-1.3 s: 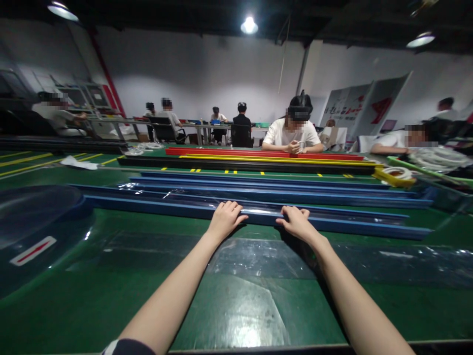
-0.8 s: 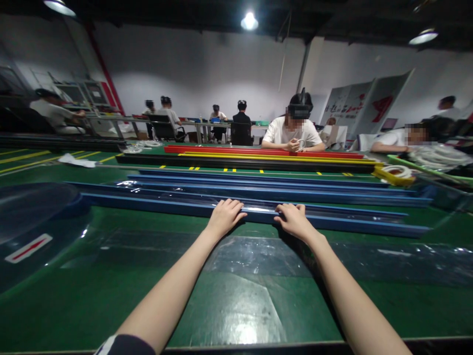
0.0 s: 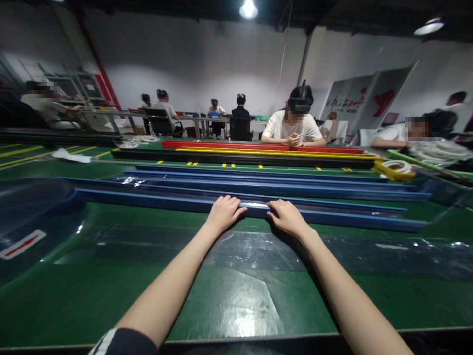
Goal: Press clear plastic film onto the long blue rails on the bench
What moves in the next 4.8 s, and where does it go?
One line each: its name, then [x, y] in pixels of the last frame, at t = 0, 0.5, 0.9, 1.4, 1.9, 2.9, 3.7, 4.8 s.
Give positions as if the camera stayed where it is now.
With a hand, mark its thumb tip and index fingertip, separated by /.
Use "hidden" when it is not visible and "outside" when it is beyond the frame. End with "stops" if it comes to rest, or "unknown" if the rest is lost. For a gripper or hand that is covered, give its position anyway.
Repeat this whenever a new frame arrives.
right hand: [268, 213]/[267, 209] [269, 213]/[268, 210] [269, 213]/[269, 212] [269, 213]/[269, 212] [269, 213]/[269, 212] [269, 213]/[268, 208] [269, 213]/[267, 208] [258, 211]/[254, 208]

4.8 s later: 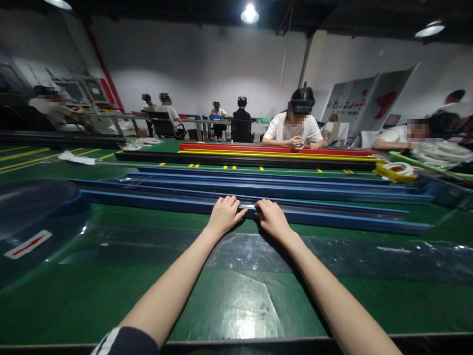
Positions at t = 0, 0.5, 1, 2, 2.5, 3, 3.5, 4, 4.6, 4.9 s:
long blue rail with clear film: [251, 210] [254, 210] [270, 211] [264, 211] stops
left hand: [247, 209]/[240, 209] [245, 210]/[237, 207] [246, 212]/[238, 209] [246, 211]/[237, 211] [248, 212]/[241, 206] [248, 211]/[237, 210] [248, 211]/[236, 212] [249, 211]/[241, 210] [255, 213]/[251, 212] [255, 213]/[249, 212]
right hand: [259, 213]/[255, 210] [270, 214]/[266, 211] [291, 216]/[288, 213] [269, 215]/[268, 212] [268, 216]/[273, 214] [268, 215]/[274, 216] [268, 216]/[274, 216] [267, 215]/[273, 216] [268, 216]/[266, 213] [268, 216]/[268, 214]

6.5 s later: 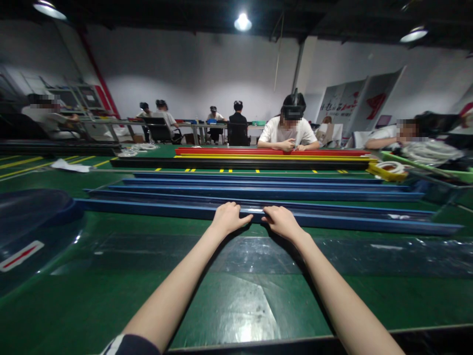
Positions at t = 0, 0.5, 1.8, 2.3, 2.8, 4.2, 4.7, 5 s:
left hand: [252, 215]/[238, 214] [254, 215]/[236, 213] [250, 216]/[242, 207] [250, 216]/[242, 206] [250, 216]/[241, 207] [234, 216]/[226, 214] stops
right hand: [264, 218]/[264, 217] [264, 218]/[265, 217] [264, 218]/[264, 216] [264, 218]/[264, 216] [264, 218]/[264, 215] [252, 217]/[250, 215] [252, 217]/[250, 214] [261, 218]/[259, 216]

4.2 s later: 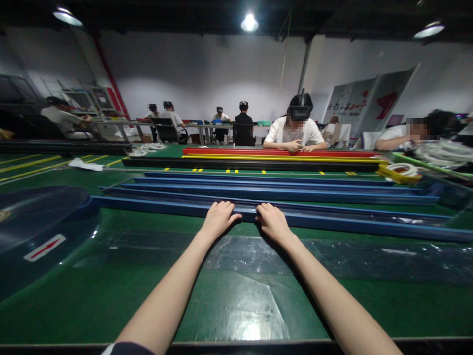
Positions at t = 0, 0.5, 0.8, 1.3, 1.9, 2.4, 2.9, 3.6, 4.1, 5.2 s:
long blue rail with clear film: [271, 213] [271, 214] [274, 214] [291, 216] stops
left hand: [241, 216]/[233, 214] [241, 215]/[232, 214] [242, 216]/[234, 212] [246, 220]/[240, 215] [246, 218]/[238, 217] [246, 217]/[236, 218] [246, 218]/[237, 217] [247, 218]/[246, 212] [251, 218]/[255, 214] [248, 218]/[240, 216]
right hand: [259, 217]/[257, 215] [259, 217]/[257, 214] [268, 218]/[266, 217] [294, 221]/[290, 219] [293, 221]/[289, 219] [292, 221]/[290, 220] [291, 222]/[288, 219] [274, 219]/[275, 216] [268, 218]/[264, 215] [273, 218]/[270, 217]

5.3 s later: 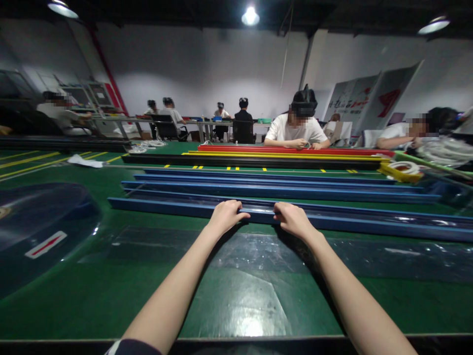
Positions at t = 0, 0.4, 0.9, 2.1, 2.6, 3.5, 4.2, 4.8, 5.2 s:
long blue rail with clear film: [297, 216] [306, 215] stops
right hand: [279, 216]/[275, 215] [290, 216]/[287, 215] [290, 216]/[288, 215] [283, 218]/[287, 217] [268, 218]/[270, 216] stops

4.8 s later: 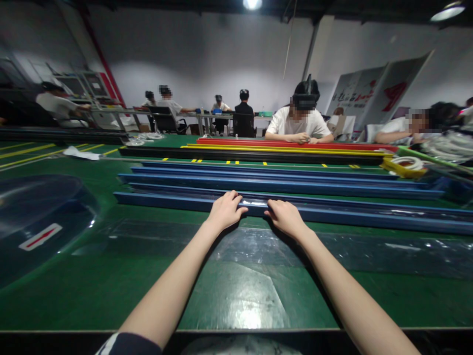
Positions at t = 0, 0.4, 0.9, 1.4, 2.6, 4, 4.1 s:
long blue rail with clear film: [305, 212] [307, 211] [329, 213] [328, 213] [326, 214] [343, 215] [343, 215]
left hand: [247, 209]/[243, 200] [244, 210]/[236, 206] [241, 209]/[235, 208] [241, 208]/[235, 206] [244, 209]/[234, 208] [232, 211]/[226, 208] [231, 211]/[225, 208]
right hand: [267, 212]/[269, 210] [269, 210]/[271, 212] [292, 212]/[294, 213] [291, 212]/[293, 213] [251, 212]/[250, 208] [272, 215]/[268, 213] [272, 215]/[269, 213]

